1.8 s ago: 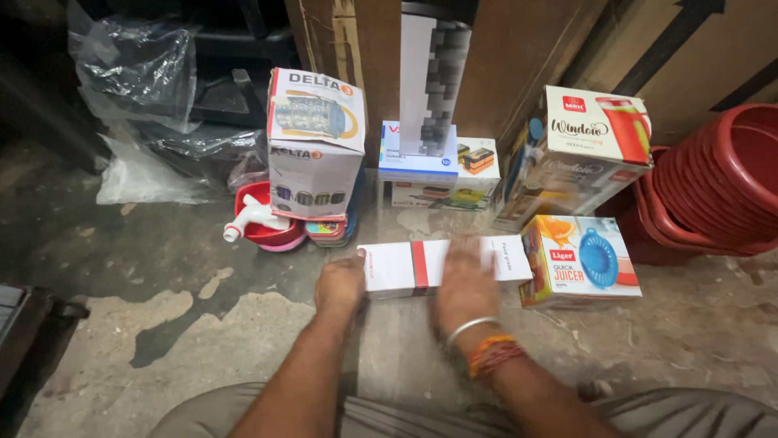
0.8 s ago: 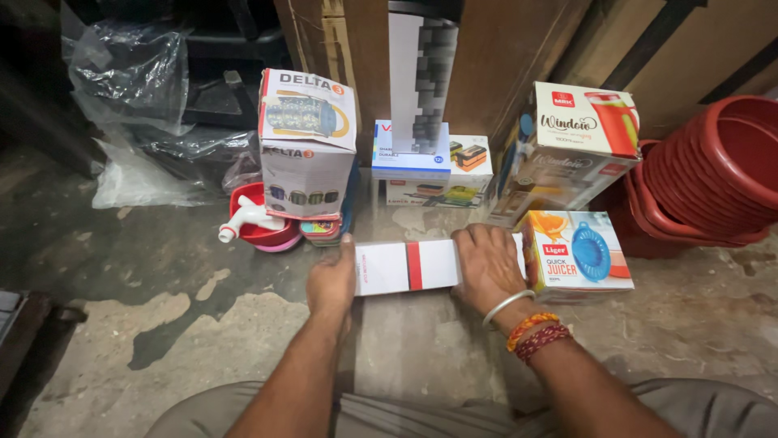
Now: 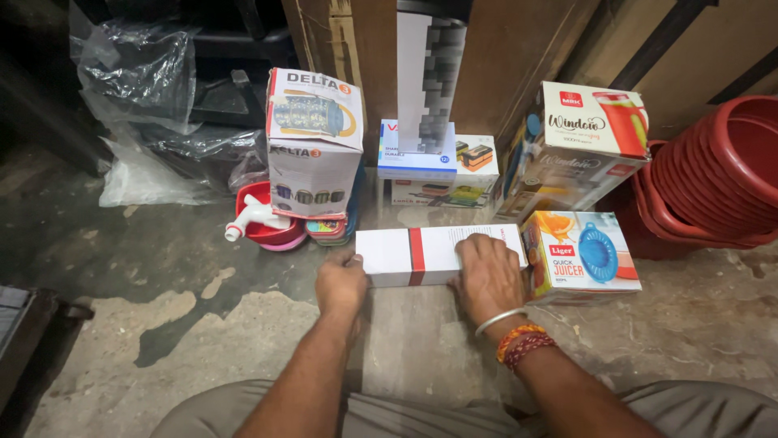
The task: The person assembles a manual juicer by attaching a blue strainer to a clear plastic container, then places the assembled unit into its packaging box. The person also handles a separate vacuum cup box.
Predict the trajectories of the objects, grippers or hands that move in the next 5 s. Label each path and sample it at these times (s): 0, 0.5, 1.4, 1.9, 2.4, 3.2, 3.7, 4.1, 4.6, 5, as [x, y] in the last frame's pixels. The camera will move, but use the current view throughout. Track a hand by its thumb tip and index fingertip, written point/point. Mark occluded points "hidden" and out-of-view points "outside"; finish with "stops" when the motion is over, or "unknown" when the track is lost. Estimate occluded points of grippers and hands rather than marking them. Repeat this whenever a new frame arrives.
white vacuum cup box with red stripe: [439, 254] [436, 256] [439, 256] [439, 254] [440, 256] [431, 268] [431, 237] [431, 197] [433, 183] [427, 171]
left hand: [357, 258]/[354, 254] [356, 256]/[356, 257] [360, 252]/[364, 256] [359, 252]/[363, 255] [360, 252]/[359, 246] [351, 256]/[356, 253] [364, 271]/[368, 261] [416, 258]/[398, 226] [436, 220]/[387, 152] [445, 210]/[380, 134]
right hand: [453, 281]/[462, 250] [441, 274]/[457, 224] [446, 276]/[461, 222] [418, 312]/[403, 249] [485, 274]/[483, 225] [457, 262]/[507, 239] [489, 204]/[511, 186] [450, 214]/[469, 183] [455, 212]/[462, 173] [453, 195]/[467, 140]

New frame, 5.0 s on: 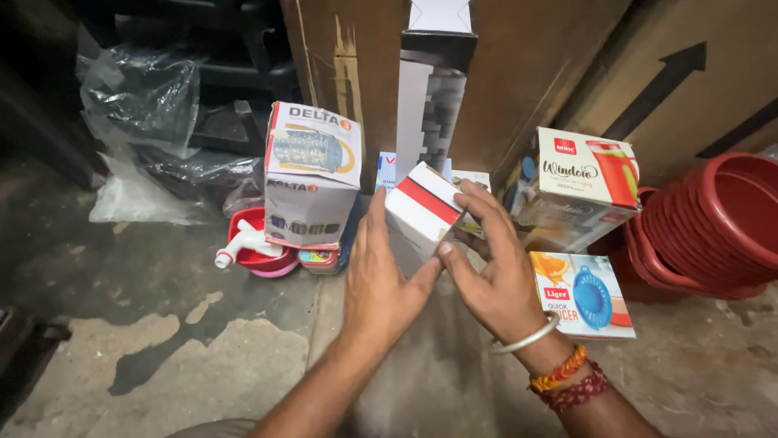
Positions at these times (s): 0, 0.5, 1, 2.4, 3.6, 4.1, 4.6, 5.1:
white vacuum cup box with red stripe: [419, 223] [420, 225] [430, 233] [424, 234] [433, 234] [440, 239] [418, 235] [438, 232]
left hand: [436, 261]/[375, 185] [436, 261]/[379, 192] [431, 273]/[391, 195] [425, 271]/[381, 190] [434, 271]/[390, 188] [442, 288]/[416, 208] [434, 272]/[395, 191] [433, 277]/[405, 190]
right hand: [444, 248]/[458, 195] [448, 235]/[465, 195] [455, 239]/[476, 229] [452, 224]/[480, 209] [472, 213]/[497, 221] [446, 244]/[439, 214] [455, 274]/[408, 235] [457, 277]/[454, 240]

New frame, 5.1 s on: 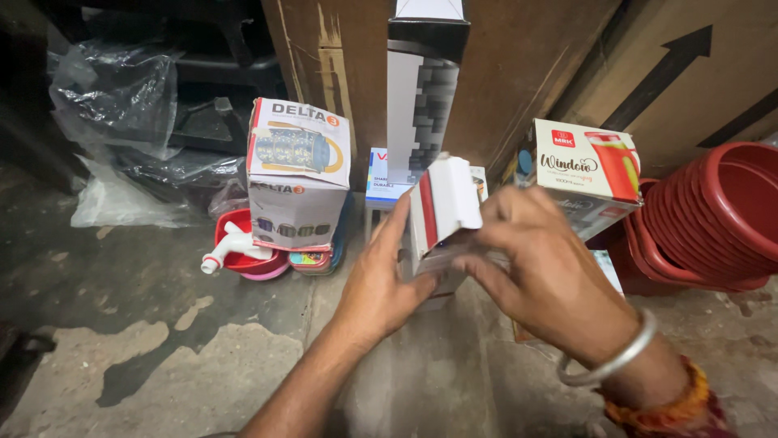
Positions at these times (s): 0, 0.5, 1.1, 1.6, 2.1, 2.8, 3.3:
white vacuum cup box with red stripe: [439, 230] [450, 232] [454, 234] [452, 238] [460, 242] [463, 256] [431, 266]
left hand: [433, 277]/[404, 186] [440, 281]/[415, 188] [448, 289]/[426, 194] [446, 290]/[425, 196] [449, 297]/[428, 199] [437, 310]/[435, 214] [407, 324]/[412, 231]
right hand: [459, 277]/[456, 238] [507, 240]/[478, 189] [487, 263]/[489, 241] [479, 266]/[479, 240] [500, 252]/[486, 230] [490, 265]/[491, 235] [465, 274]/[462, 238]

